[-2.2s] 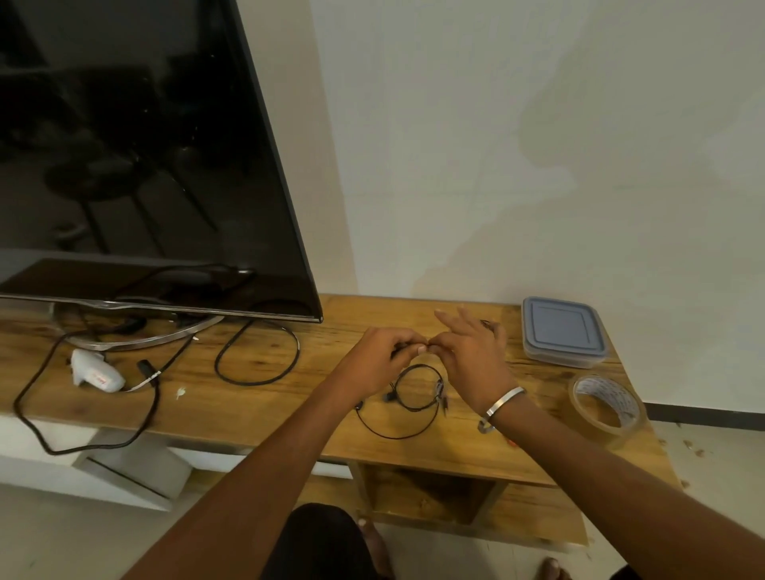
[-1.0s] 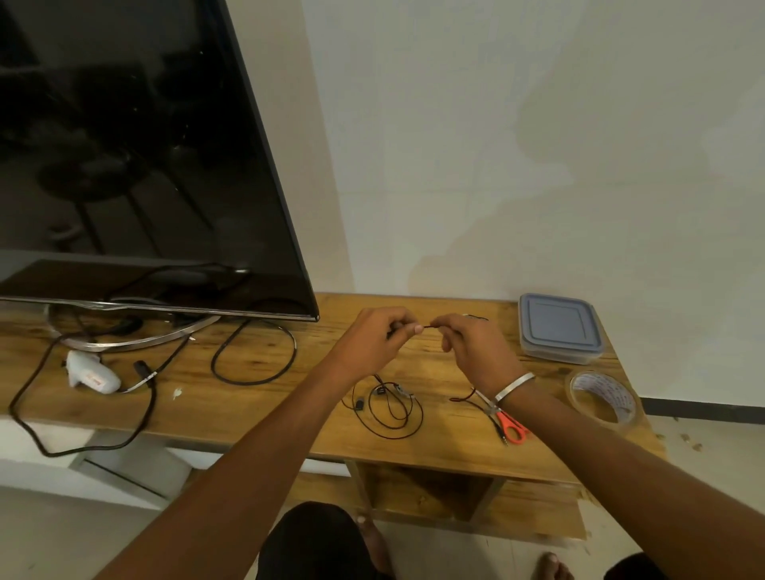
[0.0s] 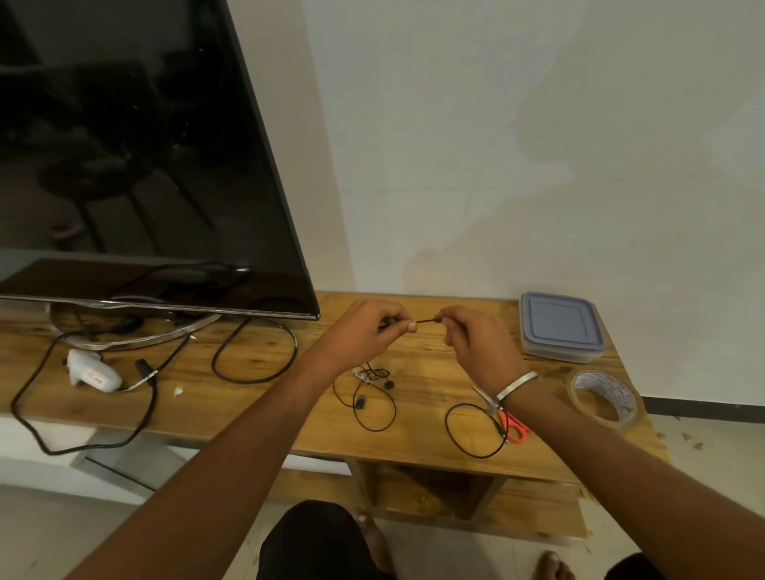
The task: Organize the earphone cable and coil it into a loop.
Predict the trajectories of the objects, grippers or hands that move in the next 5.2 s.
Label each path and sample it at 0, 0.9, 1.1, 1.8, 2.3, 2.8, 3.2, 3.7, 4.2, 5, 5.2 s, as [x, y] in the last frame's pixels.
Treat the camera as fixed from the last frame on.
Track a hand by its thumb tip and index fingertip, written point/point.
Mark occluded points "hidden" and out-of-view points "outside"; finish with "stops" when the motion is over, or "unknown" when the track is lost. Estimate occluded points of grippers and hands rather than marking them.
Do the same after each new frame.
black earphones: [424, 322] [427, 330] [427, 323] [422, 328] [446, 367] [452, 367] [452, 367] [461, 360] [447, 375] [439, 387] [432, 395]
left hand: [415, 323]/[416, 326] [415, 326]/[414, 327] [408, 323]/[409, 327] [420, 323]/[421, 328] [403, 326]/[404, 327] [411, 354]/[412, 336] [423, 361]/[428, 350] [334, 349]/[343, 360] [410, 345]/[414, 326] [413, 318]/[428, 312] [422, 325]/[427, 305]
right hand: [447, 316]/[435, 315] [444, 314]/[430, 320] [461, 304]/[445, 309] [421, 330]/[410, 325] [457, 313]/[442, 317] [461, 309]/[446, 313] [466, 305]/[451, 311] [505, 299]/[488, 301] [470, 304]/[454, 310] [441, 332]/[430, 338] [436, 337]/[427, 315]

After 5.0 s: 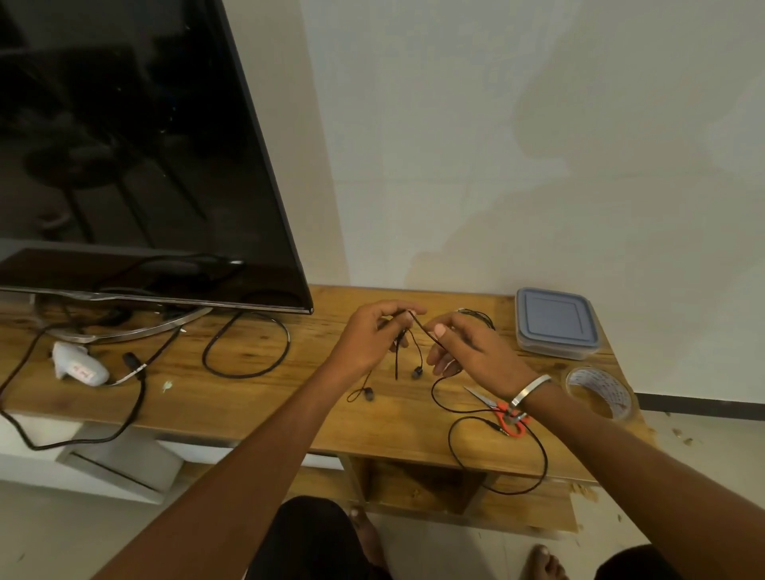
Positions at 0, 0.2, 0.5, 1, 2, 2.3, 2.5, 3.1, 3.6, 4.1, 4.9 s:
black earphones: [435, 383] [428, 390] [426, 382] [439, 359] [432, 360] [444, 369] [452, 367] [444, 371] [444, 365] [443, 368] [444, 392]
left hand: [410, 312]/[425, 306] [419, 319]/[424, 299] [415, 324]/[413, 301] [413, 316]/[411, 293] [396, 303]/[408, 277] [383, 285]/[395, 258] [375, 278]/[383, 275] [417, 318]/[420, 317] [372, 329]/[379, 324] [423, 325]/[435, 327] [420, 326]/[425, 340]
right hand: [438, 326]/[427, 333] [433, 331]/[423, 309] [429, 341]/[422, 342] [451, 357]/[420, 365] [437, 353]/[411, 332] [430, 324]/[427, 321] [455, 317]/[450, 336] [423, 318]/[409, 307] [463, 314]/[450, 313] [445, 311]/[431, 311] [420, 335]/[411, 330]

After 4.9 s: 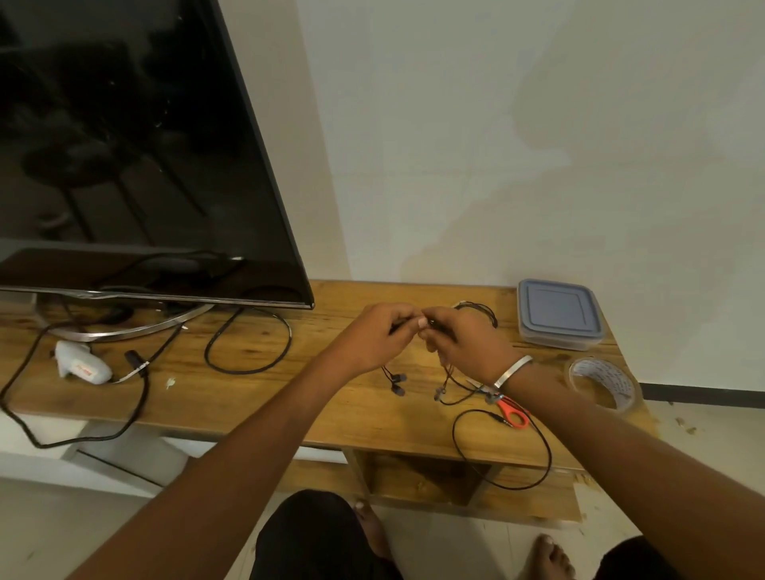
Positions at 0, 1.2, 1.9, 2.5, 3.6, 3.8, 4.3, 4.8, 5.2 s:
black earphones: [447, 385] [460, 383] [456, 382] [409, 375] [447, 375] [446, 375] [411, 349] [419, 358] [417, 377]
left hand: [422, 319]/[427, 333] [408, 332]/[414, 345] [414, 313]/[425, 335] [411, 305]/[427, 324] [428, 361]/[430, 383] [420, 338]/[425, 362] [401, 293]/[413, 310] [410, 347]/[421, 360] [424, 354]/[434, 379]
right hand: [422, 328]/[413, 323] [445, 314]/[435, 320] [458, 324]/[446, 332] [411, 379]/[405, 394] [427, 349]/[425, 348] [435, 342]/[435, 343] [419, 373]/[407, 380] [430, 361]/[422, 369] [434, 332]/[428, 337]

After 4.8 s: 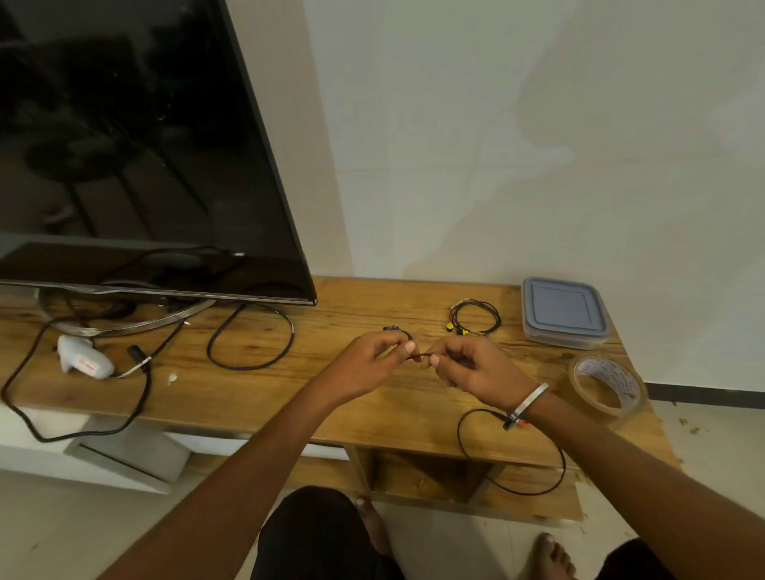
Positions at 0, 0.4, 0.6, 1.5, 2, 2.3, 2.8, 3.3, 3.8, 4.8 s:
black earphones: [423, 355] [420, 375] [429, 370] [420, 327] [431, 346] [430, 335] [410, 310] [415, 325] [427, 355] [410, 315]
left hand: [414, 345]/[424, 357] [428, 352]/[438, 377] [434, 339]/[447, 360] [415, 320]/[430, 335] [431, 318]/[443, 338] [423, 301]/[437, 322] [399, 282]/[418, 293] [411, 322]/[427, 339] [430, 331]/[436, 357] [398, 293]/[420, 305]
right hand: [434, 358]/[426, 366] [438, 330]/[431, 335] [444, 333]/[433, 334] [438, 317]/[429, 332] [438, 301]/[437, 306] [442, 313]/[433, 317] [424, 345]/[413, 355] [434, 317]/[422, 327] [441, 316]/[435, 321] [416, 348]/[424, 312]

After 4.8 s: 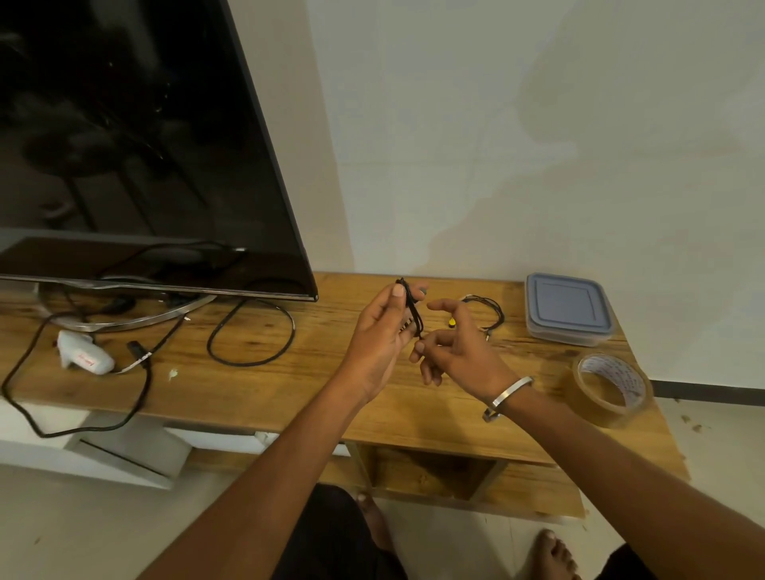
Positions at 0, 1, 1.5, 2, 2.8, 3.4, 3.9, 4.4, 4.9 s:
black earphones: [412, 311] [413, 322] [409, 323] [407, 321] [424, 324] [414, 325] [417, 331] [423, 331] [412, 338]
left hand: [400, 289]/[423, 301] [405, 298]/[424, 311] [400, 297]/[419, 312] [394, 293]/[413, 305] [423, 310]/[439, 325] [421, 325]/[432, 346] [424, 333]/[431, 352] [408, 317]/[422, 328] [387, 325]/[393, 335]
right hand: [418, 344]/[426, 308] [423, 346]/[424, 336] [415, 347]/[410, 332] [412, 354]/[411, 351] [420, 341]/[423, 340] [424, 350]/[418, 344] [415, 358]/[416, 340] [419, 362]/[425, 326] [418, 357]/[421, 339]

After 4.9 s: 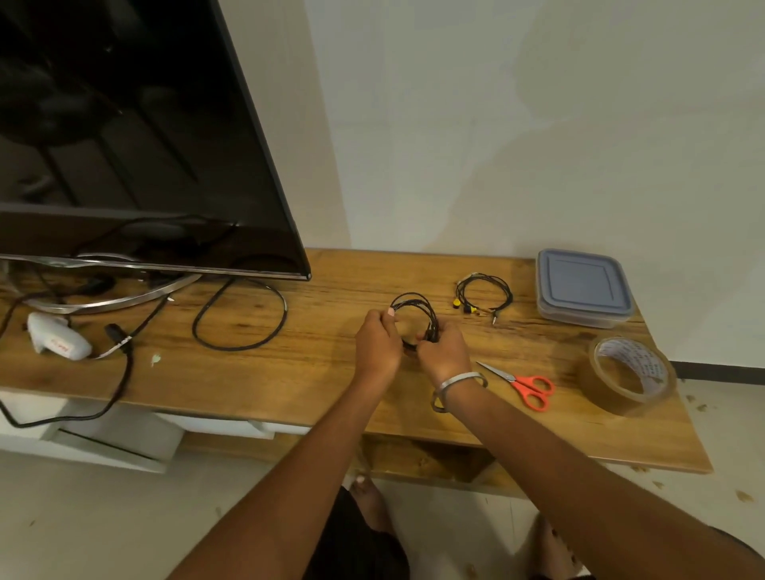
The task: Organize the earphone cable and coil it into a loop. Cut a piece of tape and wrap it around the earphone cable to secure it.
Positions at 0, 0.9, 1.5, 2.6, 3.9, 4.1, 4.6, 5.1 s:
roll of brown packing tape: [626, 373] [626, 373] [626, 373] [589, 350] [503, 370] [494, 372] [473, 386] [477, 388]
left hand: [387, 307]/[393, 317] [385, 311]/[376, 298] [491, 333]/[496, 322] [576, 335]/[593, 310] [535, 387]/[504, 303] [521, 385]/[501, 303] [491, 372]/[480, 325] [498, 368]/[496, 349]
right hand: [421, 341]/[423, 321] [413, 327]/[426, 321] [541, 353]/[529, 337] [609, 342]/[605, 347] [495, 322]/[494, 326] [495, 318]/[492, 323] [481, 332]/[478, 334] [488, 326]/[485, 331]

